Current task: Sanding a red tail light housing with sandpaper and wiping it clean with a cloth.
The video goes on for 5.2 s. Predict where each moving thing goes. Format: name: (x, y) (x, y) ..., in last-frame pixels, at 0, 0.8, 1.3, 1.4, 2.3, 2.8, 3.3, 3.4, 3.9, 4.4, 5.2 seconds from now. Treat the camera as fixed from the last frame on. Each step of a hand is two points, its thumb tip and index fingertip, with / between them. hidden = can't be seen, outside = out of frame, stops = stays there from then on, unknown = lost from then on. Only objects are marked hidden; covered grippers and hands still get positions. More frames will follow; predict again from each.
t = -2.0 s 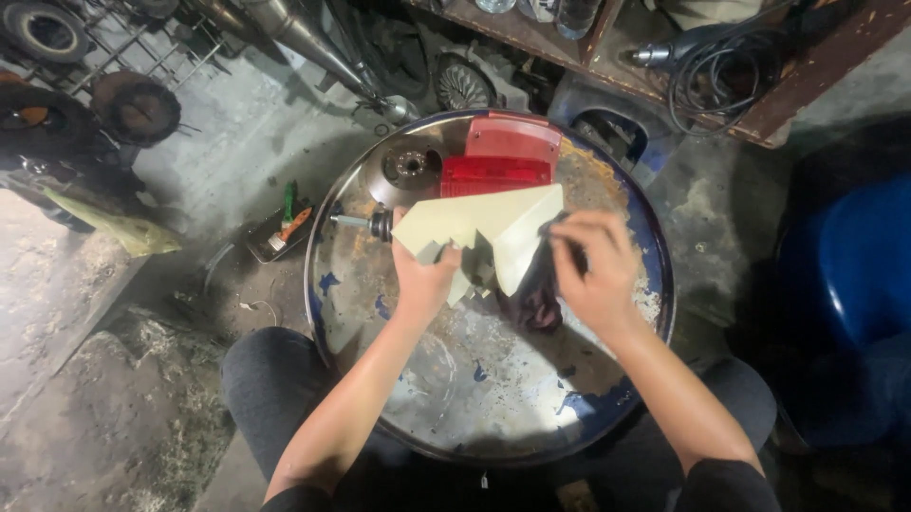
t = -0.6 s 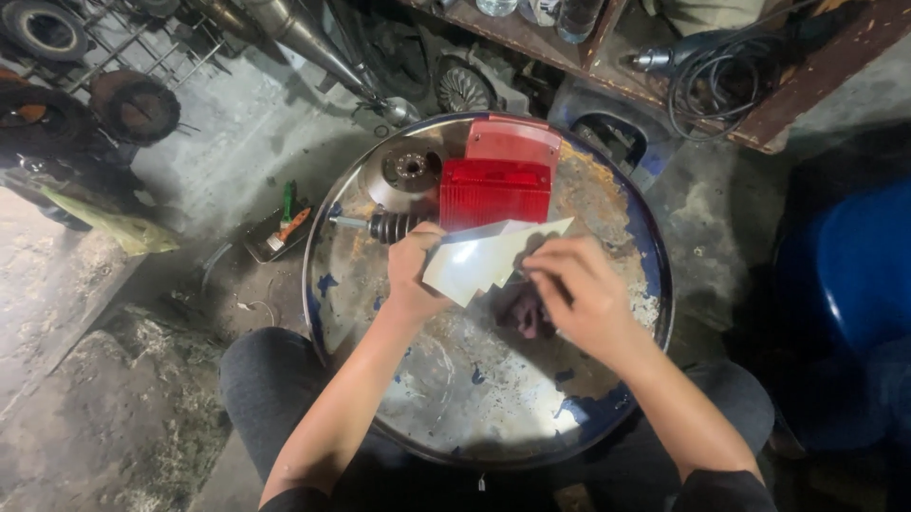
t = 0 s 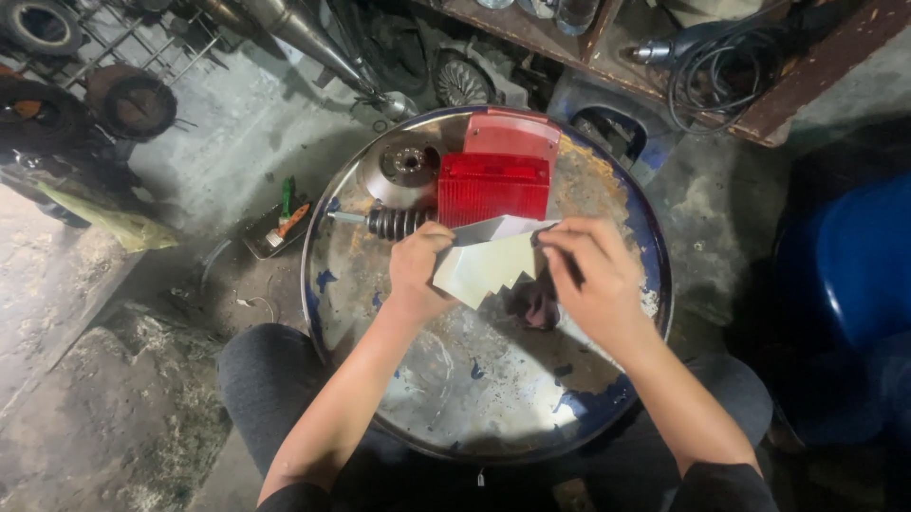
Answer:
cream tail light housing: (487, 257) (469, 220) (477, 208) (475, 209) (481, 211) (483, 213) (476, 213) (473, 209) (481, 214) (485, 219) (489, 221)
dark purple cloth: (538, 292) (525, 290) (525, 288) (517, 292) (522, 283) (529, 281) (512, 291) (497, 296) (501, 295) (506, 297) (536, 287)
left hand: (479, 267)/(456, 250) (431, 217)/(415, 211) (423, 189)/(425, 208) (423, 183)/(436, 213) (434, 204)/(441, 225) (433, 204)/(446, 226) (431, 194)/(452, 223) (424, 195)/(441, 221) (433, 204)/(443, 227) (441, 201)/(445, 226) (441, 209)/(447, 230)
right hand: (549, 240)/(542, 236) (532, 245)/(527, 238) (536, 257)/(542, 251) (516, 275)/(510, 271) (538, 251)/(534, 242) (544, 249)/(543, 241) (520, 269)/(516, 261) (501, 290)/(492, 280) (506, 293)/(499, 283) (514, 279)/(506, 276) (550, 257)/(546, 249)

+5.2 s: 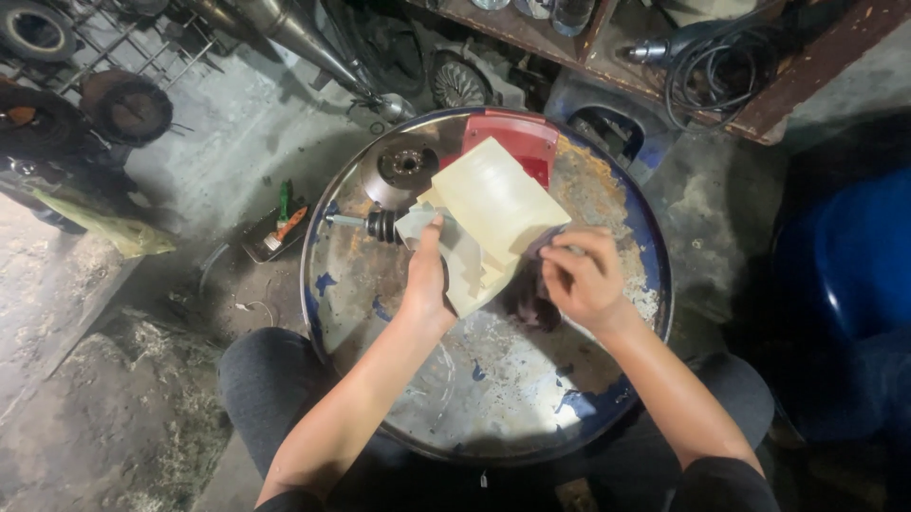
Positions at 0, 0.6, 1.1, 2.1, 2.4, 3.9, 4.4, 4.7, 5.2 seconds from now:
cream tail light housing: (484, 219) (483, 219) (483, 216) (482, 217) (479, 217) (461, 207) (469, 216) stops
dark purple cloth: (532, 284) (531, 287) (531, 286) (534, 285) (507, 295) (509, 288) (516, 292) (532, 289) (510, 290)
left hand: (436, 208)/(442, 229) (435, 206)/(441, 227) (433, 205)/(440, 226) (434, 203)/(441, 225) (430, 204)/(437, 225) (427, 230)/(399, 225) (443, 233)/(413, 217) (452, 236)/(419, 226) (441, 232)/(412, 224)
right hand: (546, 254)/(542, 245) (553, 247)/(549, 240) (549, 247)/(545, 240) (554, 244)/(549, 241) (510, 291)/(504, 277) (517, 254)/(511, 248) (526, 251)/(522, 245) (554, 218)/(549, 217) (526, 264)/(515, 252)

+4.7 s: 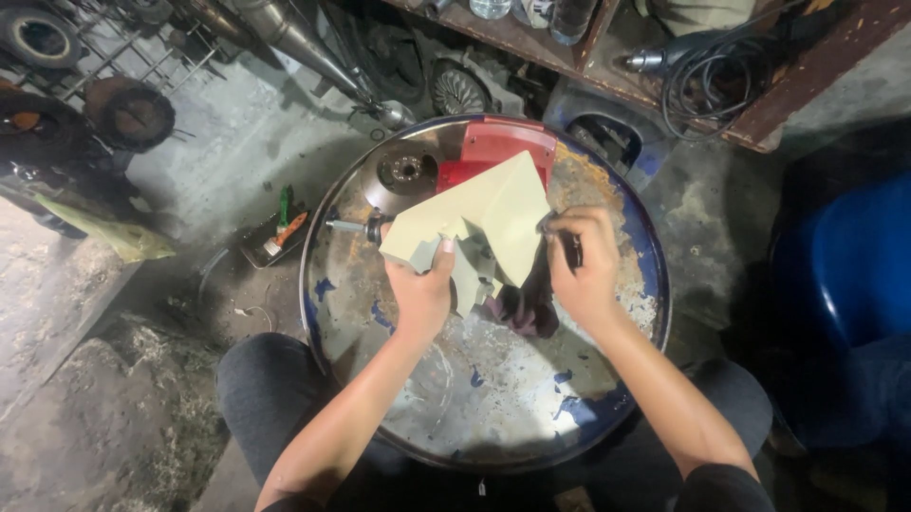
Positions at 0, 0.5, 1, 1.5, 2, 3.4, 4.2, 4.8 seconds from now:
cream tail light housing: (474, 226) (470, 223) (488, 243) (481, 233) (468, 225) (490, 260) stops
dark purple cloth: (531, 296) (509, 296) (532, 297) (523, 295) (515, 298) (535, 296) stops
left hand: (452, 242)/(420, 232) (441, 239)/(413, 230) (482, 271)/(445, 240) (476, 263)/(435, 231) (449, 242)/(415, 214) (485, 272)/(453, 245) (480, 280)/(453, 260) (475, 268)/(454, 266)
right hand: (553, 226)/(548, 225) (525, 270)/(515, 258) (556, 247)/(550, 242) (541, 251)/(540, 246) (527, 254)/(522, 250) (559, 246)/(543, 239) (576, 224)/(558, 216) (561, 241)/(547, 230)

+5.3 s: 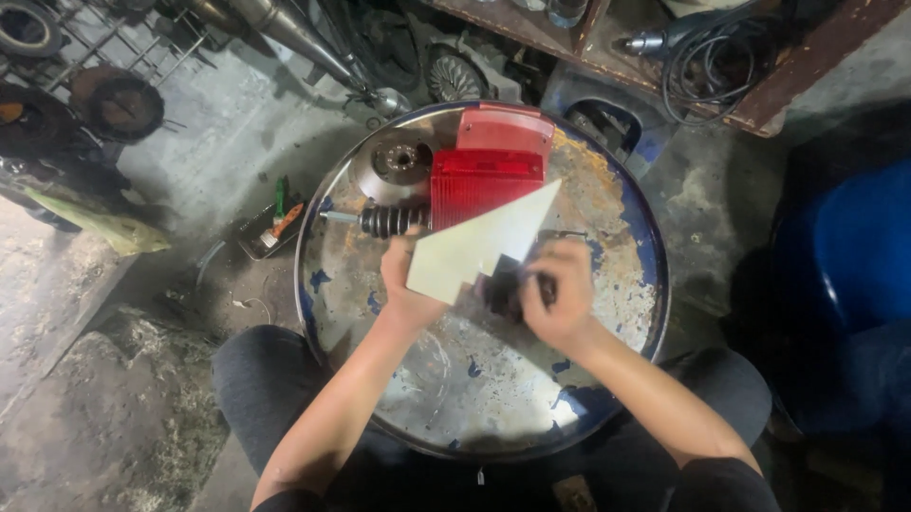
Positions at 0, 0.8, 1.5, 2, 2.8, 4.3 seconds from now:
cream tail light housing: (477, 242) (469, 224) (467, 219) (457, 216) (461, 208) (463, 211)
left hand: (476, 282)/(436, 250) (442, 242)/(414, 218) (436, 232)/(414, 219) (424, 207)/(399, 216) (412, 196)/(393, 219) (413, 195)/(419, 205)
right hand: (527, 270)/(527, 266) (541, 237)/(532, 231) (546, 231)/(534, 225) (536, 232)/(523, 226) (514, 266)/(510, 250) (544, 241)/(534, 233)

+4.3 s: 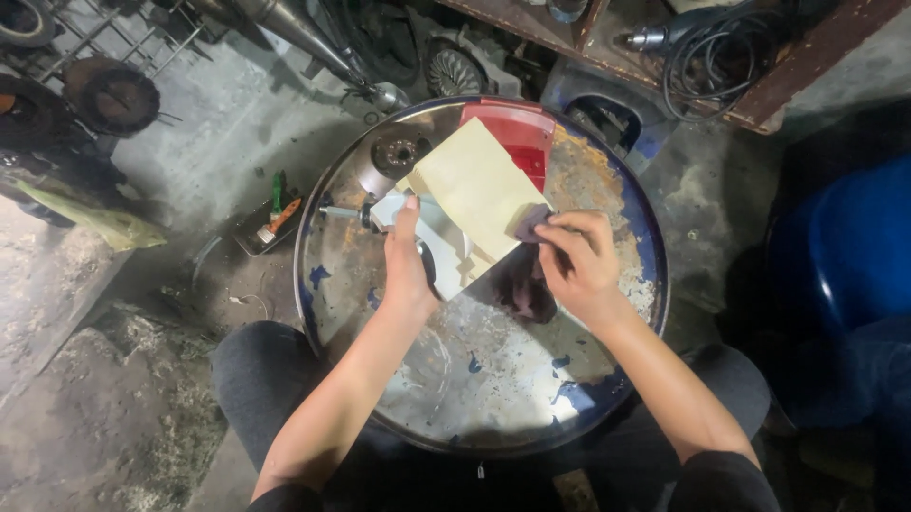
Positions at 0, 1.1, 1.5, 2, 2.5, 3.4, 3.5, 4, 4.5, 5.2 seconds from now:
right hand: (546, 235)/(536, 226) (522, 260)/(515, 251) (525, 257)/(516, 249) (532, 250)/(526, 239) (540, 240)/(534, 230) (552, 231)/(545, 222) (540, 246)/(536, 237) (528, 255)/(522, 247) (534, 255)/(527, 244) (540, 248)/(535, 240)

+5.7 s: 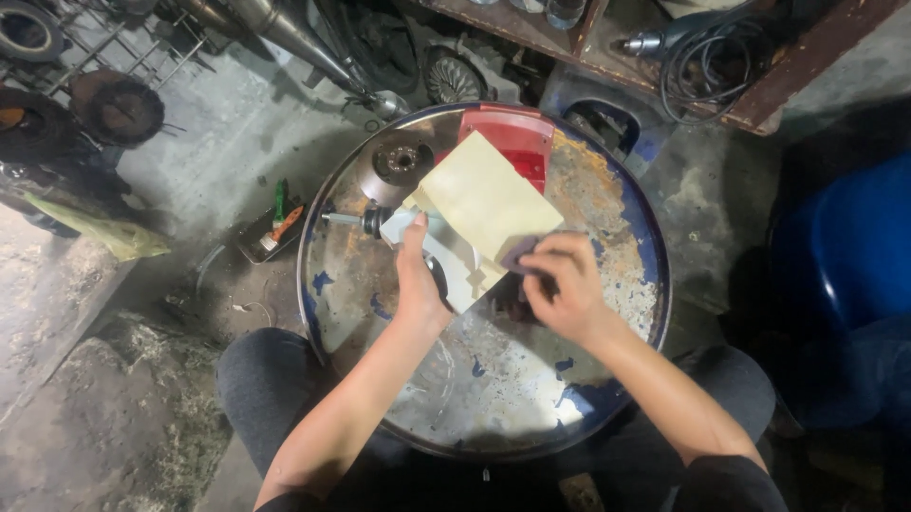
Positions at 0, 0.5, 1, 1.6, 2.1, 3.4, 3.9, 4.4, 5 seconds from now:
cream tail light housing: (473, 216) (477, 214) (511, 220) (514, 232) stops
dark purple cloth: (517, 282) (542, 275) (574, 264) (579, 260) (569, 264) stops
left hand: (422, 201)/(426, 212) (420, 181)/(420, 210) (497, 293)/(434, 168) (473, 246)/(452, 231) stops
right hand: (527, 266)/(520, 257) (548, 240)/(541, 210) (606, 205)/(600, 188) (599, 205)/(614, 194) (587, 212)/(590, 202) (586, 214)/(585, 211) (586, 210)/(584, 206) (577, 222)/(574, 216) (583, 215)/(581, 211)

